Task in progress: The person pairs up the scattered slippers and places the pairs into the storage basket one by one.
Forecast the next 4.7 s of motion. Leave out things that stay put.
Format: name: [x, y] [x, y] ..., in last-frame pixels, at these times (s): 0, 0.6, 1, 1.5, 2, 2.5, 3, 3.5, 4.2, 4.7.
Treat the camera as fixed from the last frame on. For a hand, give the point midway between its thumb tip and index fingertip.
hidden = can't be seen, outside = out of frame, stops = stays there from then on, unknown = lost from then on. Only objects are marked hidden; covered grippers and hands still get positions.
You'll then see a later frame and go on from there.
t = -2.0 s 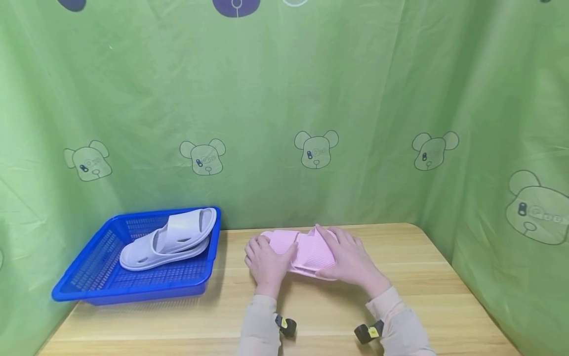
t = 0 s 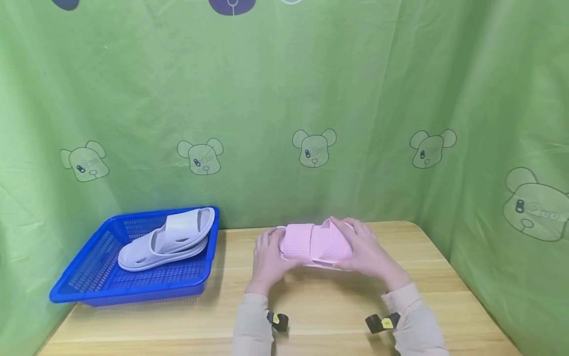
left hand: [309, 243] [312, 250] stops
right hand: [345, 240] [340, 244] [337, 246] [337, 247] stops

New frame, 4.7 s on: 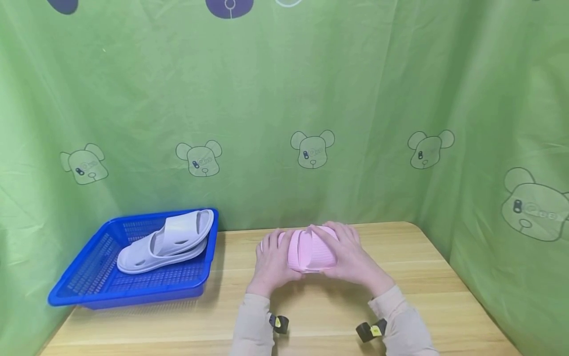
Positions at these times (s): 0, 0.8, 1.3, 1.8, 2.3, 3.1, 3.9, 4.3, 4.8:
pair of pink slippers: [309, 249] [307, 250] [304, 247] [300, 245] [295, 242] [286, 234] [269, 225] [262, 222] [252, 219]
left hand: [313, 252] [311, 252] [307, 250] [303, 249] [298, 246] [288, 238] [271, 229] [265, 227] [256, 225]
right hand: [329, 248] [331, 248] [330, 241] [332, 240] [333, 239] [328, 242] [320, 247] [315, 251] [307, 259]

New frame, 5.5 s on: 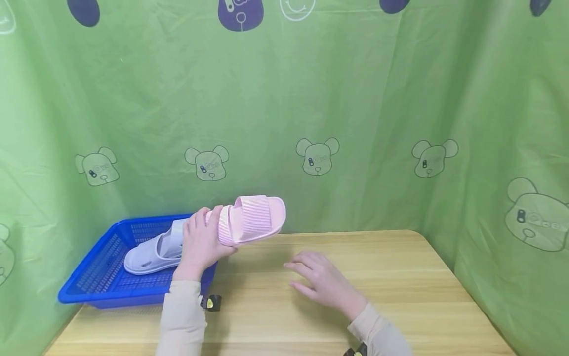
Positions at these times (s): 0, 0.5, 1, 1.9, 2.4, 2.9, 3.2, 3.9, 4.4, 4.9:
pair of pink slippers: [241, 222] [231, 223] [222, 225] [200, 225] [190, 226] [183, 227] [177, 227] [165, 232] [159, 232] [157, 239]
left hand: [244, 227] [235, 229] [226, 230] [204, 230] [194, 230] [185, 232] [180, 232] [169, 237] [163, 239] [162, 243]
right hand: [301, 273] [293, 283] [286, 289] [270, 297] [257, 299] [248, 300] [242, 300] [225, 303] [218, 302] [211, 301]

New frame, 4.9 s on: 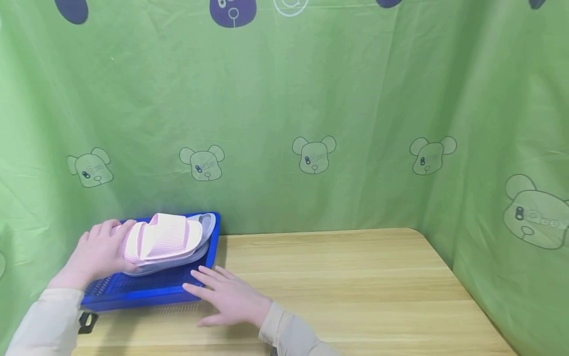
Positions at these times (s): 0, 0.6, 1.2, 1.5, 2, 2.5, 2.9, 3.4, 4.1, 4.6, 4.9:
pair of pink slippers: [151, 240] [152, 251] [155, 257] [155, 260] [156, 263] [159, 264] stops
left hand: [157, 245] [158, 254] [159, 260] [159, 263] [158, 263] [162, 263] [163, 263] [165, 264] [165, 264] [172, 260] [173, 256]

